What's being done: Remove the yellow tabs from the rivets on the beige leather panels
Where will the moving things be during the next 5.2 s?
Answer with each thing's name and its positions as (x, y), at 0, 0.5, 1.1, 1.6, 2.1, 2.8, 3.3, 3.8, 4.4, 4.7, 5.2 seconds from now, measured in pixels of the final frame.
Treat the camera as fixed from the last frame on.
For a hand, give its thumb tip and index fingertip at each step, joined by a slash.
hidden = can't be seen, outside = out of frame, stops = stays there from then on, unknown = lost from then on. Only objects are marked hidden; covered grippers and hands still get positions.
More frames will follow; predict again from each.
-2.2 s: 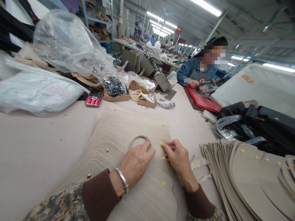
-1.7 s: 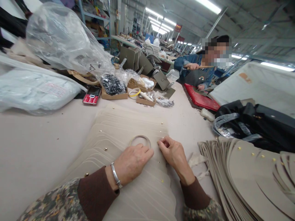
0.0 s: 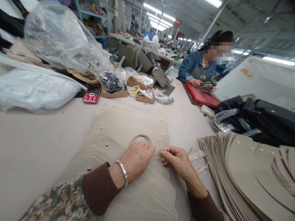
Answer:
thin tape roll: (141, 143) (141, 143) (142, 143) (145, 143) (148, 145) (148, 136) (142, 133) (143, 138) (146, 141) stops
left hand: (148, 153)/(149, 158) (149, 154)/(150, 158) (150, 155)/(150, 158) (154, 152)/(156, 152) (156, 156)/(162, 148) (156, 147)/(156, 151) (148, 143)/(150, 145) (149, 148)/(150, 152) (156, 150)/(162, 138) (156, 151)/(156, 151) (153, 153)/(152, 158)
right hand: (161, 151)/(161, 154) (159, 159)/(158, 160) (159, 157)/(157, 159) (161, 160)/(164, 170) (162, 156)/(157, 158) (168, 138)/(167, 142) (163, 136)/(163, 138) (164, 136)/(162, 139) (163, 151)/(158, 149) (163, 152)/(158, 153) (165, 152)/(165, 158)

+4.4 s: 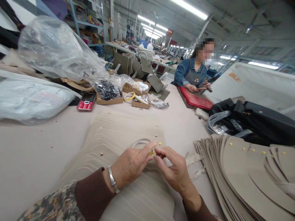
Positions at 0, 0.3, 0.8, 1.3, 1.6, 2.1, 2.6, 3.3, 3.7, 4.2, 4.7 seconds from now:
thin tape roll: (142, 147) (142, 148) (141, 148) (140, 148) (139, 149) (141, 148) (143, 149) (145, 148) (138, 139) (138, 144) (139, 148)
left hand: (151, 157)/(157, 143) (151, 157)/(152, 157) (149, 160)/(149, 164) (146, 161)/(148, 164) (145, 160)/(147, 164) (149, 158)/(149, 163) (153, 158)/(159, 147) (152, 156)/(152, 164) (145, 147)/(146, 151) (143, 156)/(146, 159) (143, 161)/(146, 164)
right hand: (159, 157)/(154, 155) (159, 158)/(154, 160) (162, 158)/(162, 163) (160, 162)/(159, 167) (163, 163)/(164, 164) (159, 164)/(161, 173) (160, 158)/(155, 156) (161, 150)/(161, 154) (166, 144)/(164, 145) (159, 158)/(159, 162) (157, 161)/(155, 164)

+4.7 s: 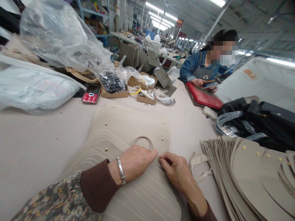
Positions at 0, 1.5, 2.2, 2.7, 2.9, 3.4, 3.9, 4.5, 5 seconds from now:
thin tape roll: (143, 145) (149, 147) (144, 142) (143, 142) (144, 143) (148, 141) (149, 144) (143, 138) (142, 143)
left hand: (147, 158)/(150, 162) (158, 155)/(157, 158) (150, 154)/(152, 157) (148, 154)/(151, 158) (148, 154)/(152, 157) (155, 151)/(162, 145) (157, 153)/(160, 151) (152, 148)/(152, 152) (150, 153)/(151, 156)
right hand: (162, 159)/(159, 162) (167, 158)/(161, 160) (163, 145)/(161, 147) (165, 145)/(165, 145) (164, 146)/(161, 147) (162, 155)/(159, 156) (165, 153)/(160, 155) (165, 146)/(163, 149) (162, 157)/(161, 161)

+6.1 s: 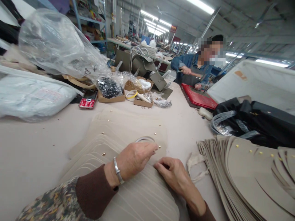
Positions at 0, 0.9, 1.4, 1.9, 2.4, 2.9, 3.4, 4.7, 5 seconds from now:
thin tape roll: (145, 145) (145, 147) (142, 144) (140, 144) (140, 144) (143, 144) (143, 145) (137, 142) (137, 142)
left hand: (153, 153)/(157, 152) (155, 154)/(154, 160) (148, 154)/(150, 157) (147, 155)/(149, 158) (146, 153)/(149, 157) (153, 152)/(158, 141) (151, 153)/(151, 155) (145, 152)/(146, 155) (145, 152)/(146, 155)
right hand: (157, 163)/(158, 173) (161, 157)/(157, 159) (163, 149)/(162, 152) (161, 149)/(162, 147) (160, 150)/(157, 152) (160, 153)/(156, 150) (160, 155)/(155, 157) (156, 154)/(155, 151) (156, 156)/(153, 158)

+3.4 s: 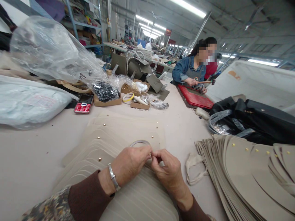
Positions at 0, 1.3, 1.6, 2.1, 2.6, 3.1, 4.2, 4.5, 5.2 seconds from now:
thin tape roll: (140, 148) (134, 146) (134, 146) (139, 147) (141, 148) (139, 147) (133, 146) (136, 142) (139, 146)
left hand: (148, 156)/(148, 159) (142, 155)/(143, 158) (142, 155)/(143, 159) (147, 156)/(153, 151) (148, 158)/(151, 154) (146, 155)/(147, 159) (141, 154)/(143, 156) (142, 152)/(145, 154) (146, 154)/(148, 153)
right hand: (157, 158)/(152, 160) (153, 157)/(153, 154) (153, 159)/(151, 161) (154, 157)/(152, 161) (155, 157)/(151, 161) (154, 145)/(155, 148) (153, 144)/(151, 146) (152, 154)/(151, 158) (154, 153)/(148, 155)

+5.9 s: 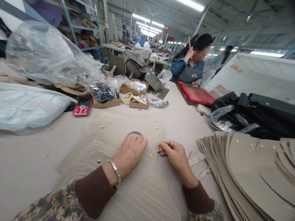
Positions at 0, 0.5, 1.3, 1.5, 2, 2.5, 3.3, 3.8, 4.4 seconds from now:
thin tape roll: (134, 140) (136, 142) (137, 142) (136, 142) (140, 141) (141, 142) (136, 140) (137, 140) (136, 137)
left hand: (143, 148)/(144, 150) (144, 151)/(146, 154) (142, 151)/(145, 154) (143, 151)/(145, 153) (147, 149)/(154, 142) (148, 150)/(151, 149) (142, 150)/(145, 153) (143, 151)/(145, 154) (144, 146)/(144, 150)
right hand: (161, 143)/(160, 145) (160, 147)/(159, 151) (161, 148)/(160, 151) (159, 146)/(158, 150) (160, 150)/(158, 153) (155, 150)/(151, 153) (158, 140)/(158, 144) (159, 140)/(160, 143) (155, 154)/(154, 160)

